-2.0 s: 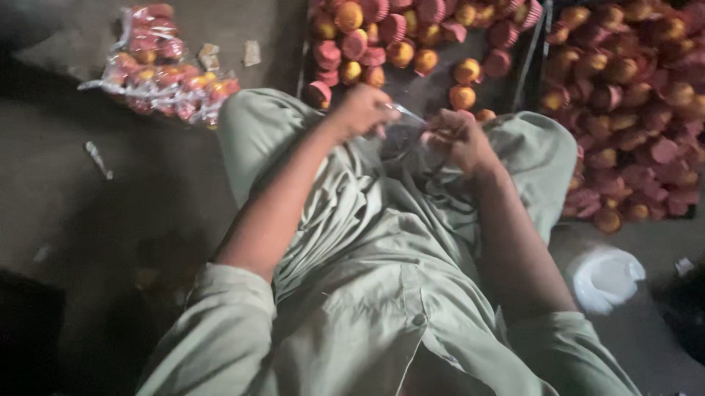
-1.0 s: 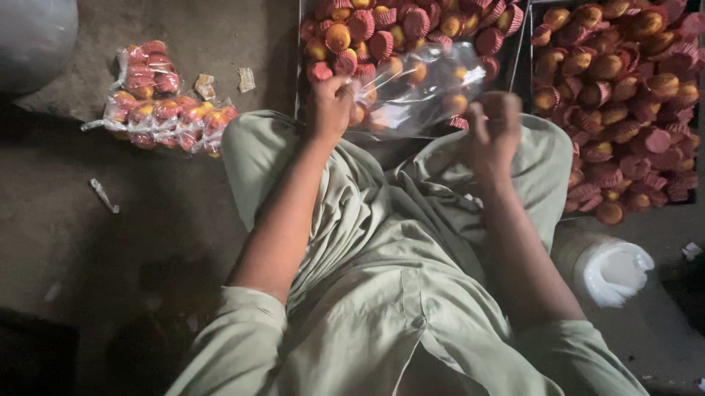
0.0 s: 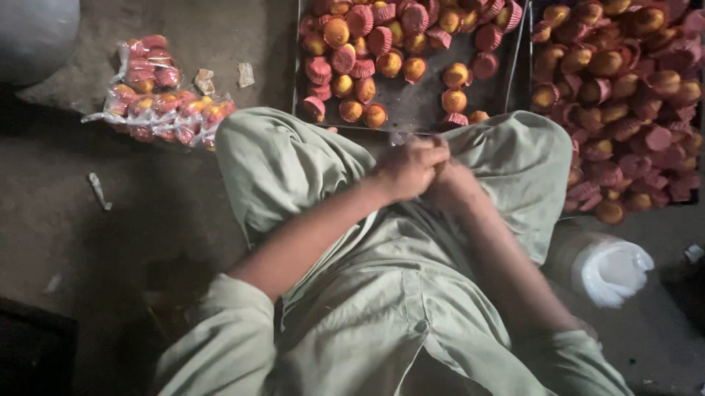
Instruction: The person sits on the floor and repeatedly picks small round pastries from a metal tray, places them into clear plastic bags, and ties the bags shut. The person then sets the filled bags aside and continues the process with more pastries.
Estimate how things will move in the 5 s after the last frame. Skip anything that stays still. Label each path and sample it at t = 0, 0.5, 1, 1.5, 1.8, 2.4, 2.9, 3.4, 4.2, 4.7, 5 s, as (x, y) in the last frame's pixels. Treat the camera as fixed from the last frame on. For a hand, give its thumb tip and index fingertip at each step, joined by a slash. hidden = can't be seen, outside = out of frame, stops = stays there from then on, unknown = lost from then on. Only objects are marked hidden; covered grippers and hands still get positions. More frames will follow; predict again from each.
clear plastic bag: (405, 145) (342, 38) (389, 15) (339, 18) (398, 37) (429, 50) (442, 71) (428, 165) (444, 131) (353, 57) (339, 45)
handful of pastries in pink paper cups: hidden hidden hidden (367, 109) (416, 86) (432, 105) (454, 119) (447, 132) (390, 88) (353, 60) (337, 49)
handful of pastries in pink paper cups: hidden hidden hidden hidden hidden hidden hidden hidden hidden (442, 113) (457, 85)
left hand: (432, 164)/(444, 156) (370, 87)/(355, 38) (374, 38)/(369, 6) (349, 61)/(344, 43) (392, 80)/(395, 71) (413, 100)/(419, 90) (408, 91)/(423, 92) (427, 137)/(440, 129) (443, 125)/(466, 114) (333, 65)/(346, 34) (306, 59)/(313, 23)
right hand: (422, 187)/(414, 167) (412, 137)/(424, 120) (401, 112)/(392, 89) (368, 120)/(372, 103) (415, 87)/(436, 78) (437, 113)/(454, 88) (443, 130)/(479, 101) (434, 157)/(434, 140) (424, 145)/(419, 132) (433, 103)/(448, 92) (449, 93)/(468, 67)

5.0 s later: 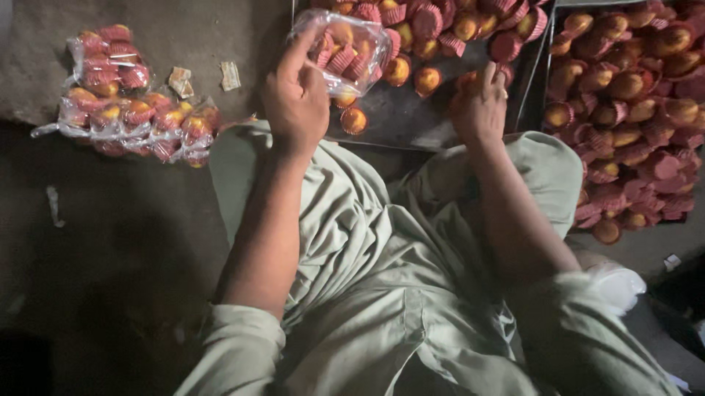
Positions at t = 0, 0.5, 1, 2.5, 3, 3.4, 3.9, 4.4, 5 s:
clear plastic bag: (344, 53) (320, 46) (342, 58) (493, 206) (497, 213) (421, 204) (460, 177) (497, 204) (482, 218)
handful of pastries in pink paper cups: (342, 57) (312, 45) (338, 58) (497, 200) (462, 202) (436, 203) (473, 179) (511, 196) (337, 174)
handful of pastries in pink paper cups: (467, 86) (442, 44) (464, 32) (505, 224) (495, 228) (433, 235) (468, 198) hidden hidden
left hand: (305, 69)/(313, 26) (279, 63)/(274, 12) (314, 69)/(317, 32) (560, 286)/(561, 284) (500, 222)/(533, 215) (408, 234)/(410, 220) (446, 226)/(446, 220) (507, 252)/(546, 220) (494, 256)/(516, 254)
right hand: (457, 94)/(480, 67) (438, 53)/(455, 25) (441, 57)/(487, 4) (502, 267)/(505, 244) (522, 252)/(533, 249) (457, 247)/(450, 227) (459, 247)/(479, 217) (542, 234)/(545, 236) (521, 272)/(514, 255)

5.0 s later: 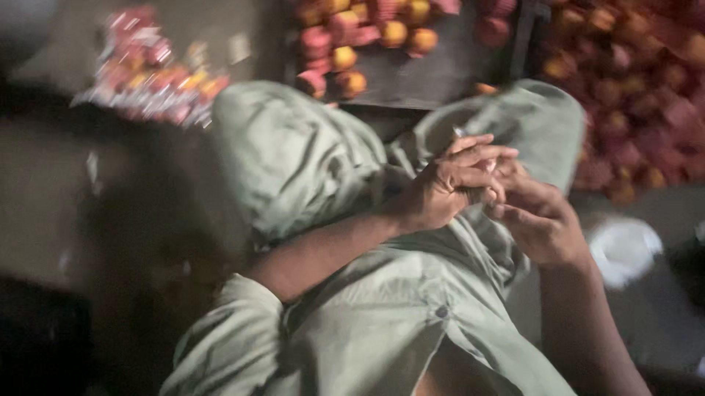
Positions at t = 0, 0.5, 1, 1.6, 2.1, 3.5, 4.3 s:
clear plastic bag: (474, 171) (146, 109) (156, 67) (163, 33) stops
clear plastic bag: hidden hidden hidden hidden hidden (398, 140) (404, 154)
tall white plastic container: (620, 251) (620, 251) (620, 251) (620, 251) (600, 241) hidden (589, 42)
metal tray heaped with pastries: (628, 88) (628, 88) (628, 88) (628, 88) (628, 88) (653, 73) (656, 122)
handful of pastries in pink paper cups: (328, 125) (159, 101) hidden hidden hidden hidden hidden
left hand: (480, 200)/(500, 194) (94, 125)/(116, 115) unknown
right hand: (506, 213)/(498, 194) (453, 161)/(449, 148) (438, 155)/(439, 136) (459, 161)/(465, 145) (574, 241)/(583, 248) (560, 36)/(561, 16) (624, 261)/(640, 269)

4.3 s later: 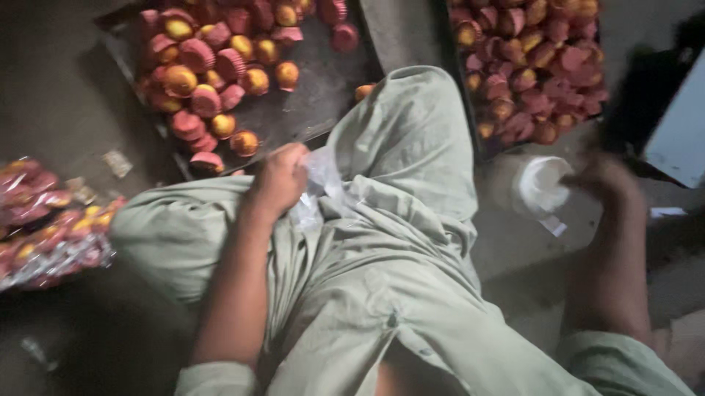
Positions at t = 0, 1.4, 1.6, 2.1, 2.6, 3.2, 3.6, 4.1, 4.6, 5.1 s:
clear plastic bag: (322, 185) (308, 135) (307, 136) (217, 127) (255, 140) (277, 156) (273, 162) (281, 156) (293, 142) (293, 140)
left hand: (302, 163)/(303, 158) (281, 132)/(271, 131) (276, 129)/(280, 135) (196, 131)/(198, 131) (192, 145)/(188, 168) (192, 176)/(194, 181) (202, 153)/(200, 166) (222, 130)/(224, 140) (234, 129)/(229, 143) (294, 149)/(270, 128)
right hand: (560, 170)/(576, 169) (380, 128)/(375, 118) (306, 177)/(305, 134) (311, 155)/(290, 139) (308, 135)/(316, 132) (271, 164)/(260, 153) (299, 158)/(300, 147) (326, 132)/(330, 124) (316, 88)/(319, 80) (303, 141)/(288, 122)

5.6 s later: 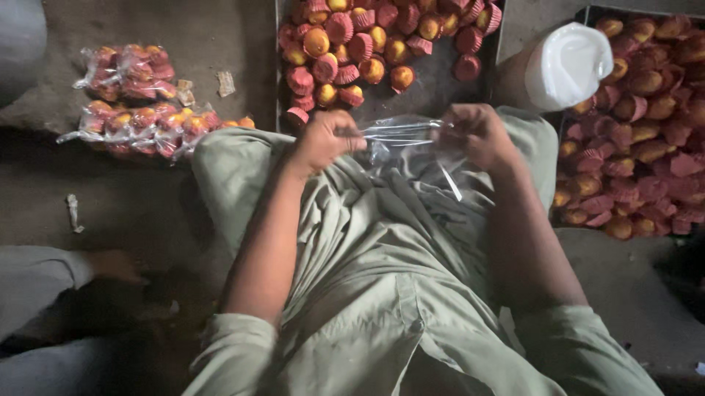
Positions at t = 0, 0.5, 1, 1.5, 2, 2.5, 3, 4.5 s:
clear plastic bag: (408, 148) (407, 129) (396, 120) (406, 148) (400, 134) (298, 2) (277, 8) (418, 86)
handful of pastries in pink paper cups: hidden hidden hidden hidden hidden hidden (312, 58) (423, 135)
left hand: (366, 142)/(360, 136) (344, 98)/(345, 80) (364, 122)/(356, 86) (391, 160)/(403, 128) (385, 144)/(391, 139) (324, 49)/outside (294, 17)/(297, 1) (390, 120)/(411, 119)
right hand: (437, 136)/(440, 137) (470, 107)/(477, 107) (431, 124)/(442, 111) (419, 145)/(427, 130) (405, 165)/(388, 140) (337, 41)/(342, 3) (322, 83)/(322, 60) (405, 161)/(447, 116)

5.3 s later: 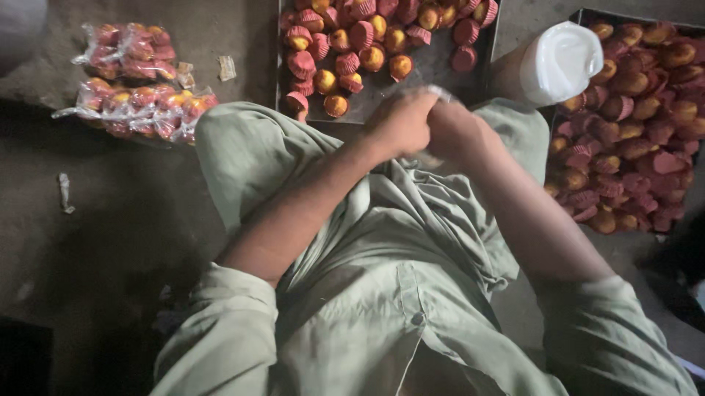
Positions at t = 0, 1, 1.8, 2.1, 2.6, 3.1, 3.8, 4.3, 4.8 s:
clear plastic bag: (427, 116) (307, 35) (296, 39) (294, 36) (311, 45) (390, 91) (467, 161) (471, 171) (493, 190)
handful of pastries in pink paper cups: hidden (308, 35) (294, 39) (291, 38) (306, 46) (371, 90) (459, 150) (462, 160) hidden
handful of pastries in pink paper cups: hidden (429, 26) (408, 43) (362, 43) (366, 42) (413, 87) (472, 175) (476, 184) hidden
left hand: (421, 115)/(442, 97) (288, 52)/(294, 20) (272, 52)/(273, 13) (273, 47)/(273, 12) (291, 51)/(294, 22) (383, 96)/(401, 65) (542, 210)/(552, 204) (532, 224)/(534, 225) (479, 188)/(487, 179)
right hand: (428, 139)/(421, 125) (416, 28)/outside (395, 58)/(405, 33) (357, 64)/(344, 46) (360, 62)/(345, 39) (405, 112)/(427, 74) (478, 188)/(482, 161) (479, 204)/(491, 173) (494, 237)/(495, 220)

